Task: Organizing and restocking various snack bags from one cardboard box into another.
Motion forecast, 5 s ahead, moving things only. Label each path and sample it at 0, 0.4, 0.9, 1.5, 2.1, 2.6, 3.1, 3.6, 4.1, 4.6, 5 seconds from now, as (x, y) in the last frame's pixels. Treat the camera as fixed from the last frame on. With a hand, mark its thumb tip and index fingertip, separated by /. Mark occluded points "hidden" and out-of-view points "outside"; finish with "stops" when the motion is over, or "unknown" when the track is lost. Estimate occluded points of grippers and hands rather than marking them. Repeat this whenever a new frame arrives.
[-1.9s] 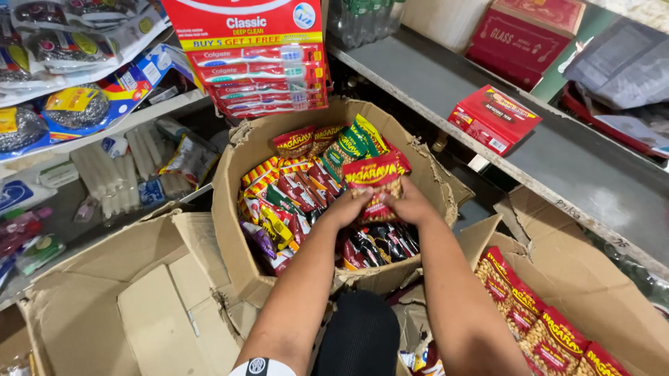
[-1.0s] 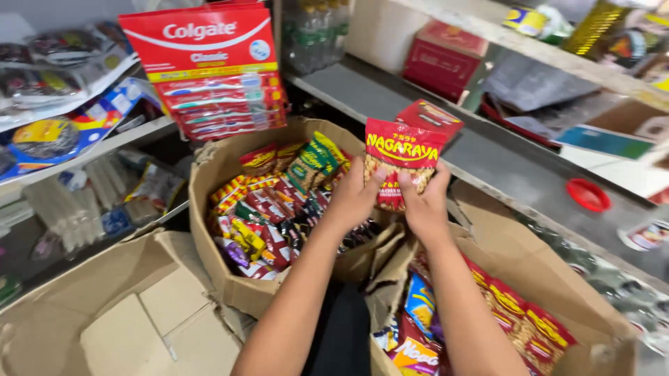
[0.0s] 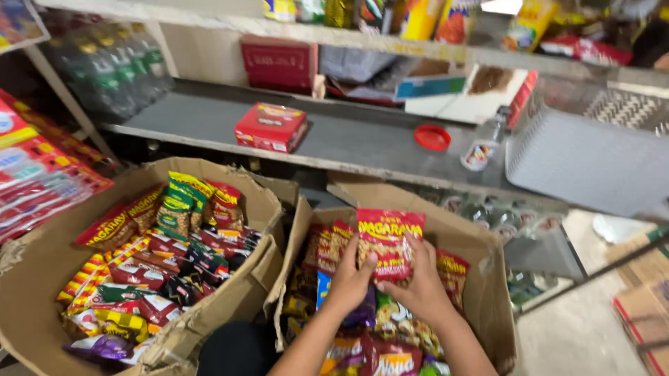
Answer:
red Nagaraya cracker nut bag: (388, 244) (390, 254) (379, 285) (373, 258) (371, 243) (369, 245) (374, 246) stops
left hand: (375, 254)/(361, 233) (383, 263)/(370, 239) (376, 292)/(357, 262) (369, 275)/(353, 239) (366, 249)/(355, 230) (361, 248)/(354, 236) (368, 266)/(362, 245) (357, 272)/(358, 248) (362, 279)/(362, 248) (360, 280)/(360, 249) (367, 291)/(364, 255)
right hand: (382, 288)/(411, 233) (388, 303)/(410, 237) (387, 329)/(397, 281) (378, 292)/(390, 259) (374, 287)/(389, 259) (377, 308)/(388, 268) (375, 306)/(378, 259) (367, 290)/(371, 247) (366, 292)/(369, 251) stops

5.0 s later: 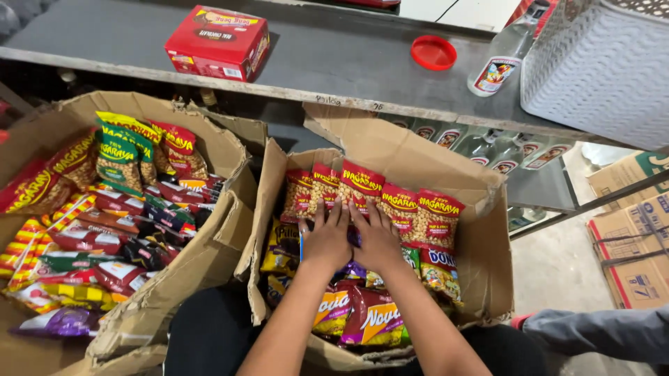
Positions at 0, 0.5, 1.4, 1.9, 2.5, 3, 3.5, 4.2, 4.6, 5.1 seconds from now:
red Nagaraya cracker nut bag: (37, 191) (37, 191) (37, 191) (37, 191) (30, 196) (24, 188) (37, 181) (202, 163) (380, 202) (395, 195)
left hand: (348, 247)/(345, 206) (346, 242)/(338, 209) (167, 224)/(178, 194) (23, 203)/(10, 210) (6, 225)/outside outside outside (194, 215)/(173, 170) (368, 237)/(342, 190) (381, 219)/(372, 188)
right hand: (346, 247)/(351, 204) (350, 248)/(354, 205) (270, 251)/(275, 230) (24, 230)/(9, 215) (18, 209)/(1, 197) outside outside/(14, 205) (186, 201)/(204, 155) (384, 223)/(409, 179) (407, 212)/(420, 181)

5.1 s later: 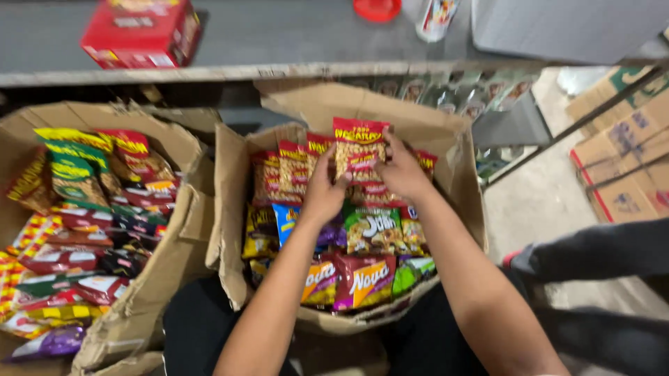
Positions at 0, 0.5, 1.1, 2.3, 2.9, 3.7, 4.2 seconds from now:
red Nagaraya cracker nut bag: (360, 149) (324, 157) (321, 158) hidden (325, 177) stops
red Nagaraya cracker nut bag: (136, 158) (136, 158) (136, 158) (136, 158) (123, 152) (117, 180) (128, 183)
left hand: (348, 175)/(334, 146) (338, 191)/(339, 168) (335, 199)/(331, 170) (243, 212)/(233, 138) (128, 176)/(119, 164) (69, 192)/(80, 194) (81, 194)/(103, 202)
right hand: (373, 164)/(382, 130) (350, 187)/(359, 153) (343, 187)/(361, 153) (223, 231)/(229, 161) (101, 171)/(115, 171) (99, 178)/(83, 152) (99, 208)/(116, 158)

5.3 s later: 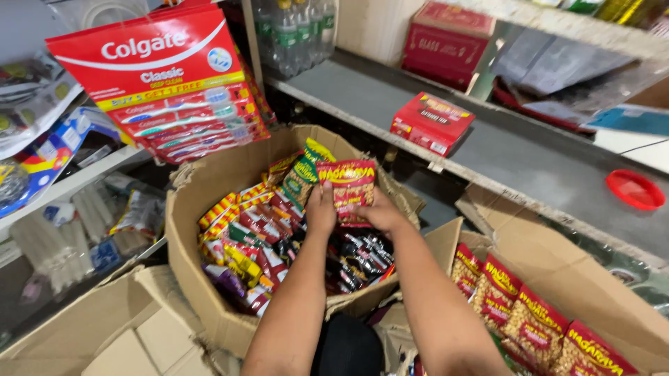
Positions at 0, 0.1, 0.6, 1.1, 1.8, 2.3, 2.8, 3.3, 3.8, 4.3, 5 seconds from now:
red Nagaraya cracker nut bag: (348, 191) (350, 186) (430, 173) (637, 299) (611, 351) (567, 295) (482, 296) (459, 304) (439, 302) (435, 299) (434, 311)
left hand: (327, 181)/(331, 180) (328, 178)/(332, 181) (413, 168)/(392, 150) (592, 291)/(584, 257) (564, 335)/(562, 323) (527, 290)/(533, 270) (453, 293)/(449, 283) (452, 326)/(447, 299) (455, 319)/(443, 295) stops
right hand: (347, 207)/(349, 188) (348, 206)/(352, 188) (432, 189)/(467, 156) (624, 321)/(642, 297) (585, 361)/(600, 343) (539, 306)/(562, 286) (462, 321)/(480, 289) (448, 325)/(461, 299) (444, 346)/(454, 299) (444, 348)/(456, 302) (448, 348)/(458, 304)

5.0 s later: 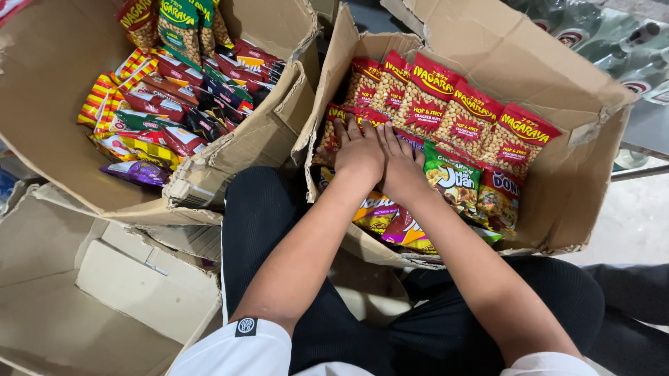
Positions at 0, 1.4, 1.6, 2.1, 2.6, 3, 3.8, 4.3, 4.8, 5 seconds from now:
red Nagaraya cracker nut bag: (139, 23) (139, 23) (139, 23) (139, 23) (124, 29) (115, 27) outside (422, 133) (401, 153) (402, 155)
left hand: (374, 145)/(364, 119) (377, 130)/(389, 91) (254, 46)/(266, 9) (136, 43)/(130, 40) (110, 39)/(103, 38) (60, 17)/(73, 18) outside (416, 138)/(409, 106) (396, 164)/(391, 134) (400, 171)/(394, 136)
right hand: (372, 172)/(378, 127) (341, 137)/(362, 86) (267, 79)/(279, 7) (164, 51)/(171, 51) (142, 45)/(141, 4) (122, 29)/(138, 17) outside (420, 161)/(437, 114) (400, 176)/(409, 139) (404, 183)/(423, 144)

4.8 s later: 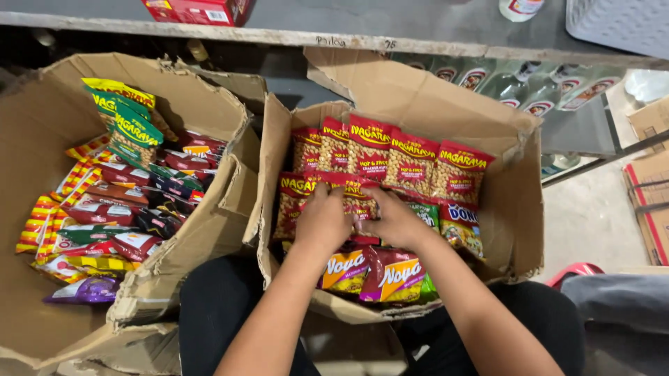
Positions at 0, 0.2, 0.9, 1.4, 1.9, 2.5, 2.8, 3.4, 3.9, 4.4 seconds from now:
left hand: (350, 217)/(340, 190) (356, 222)/(342, 190) (350, 224)/(348, 194) (356, 230)/(352, 195) (351, 227)/(351, 205) (356, 233)/(350, 204) (352, 241)/(350, 206) (354, 248)/(350, 209) (352, 260)/(354, 219) (110, 151)/(111, 135)
right hand: (357, 226)/(358, 190) (363, 231)/(372, 192) (367, 232)/(371, 202) (368, 234)/(373, 201) (371, 234)/(375, 201) (369, 233)/(374, 199) (372, 233)/(373, 202) (370, 233)/(373, 201) (368, 242)/(376, 197) (113, 256)/(105, 222)

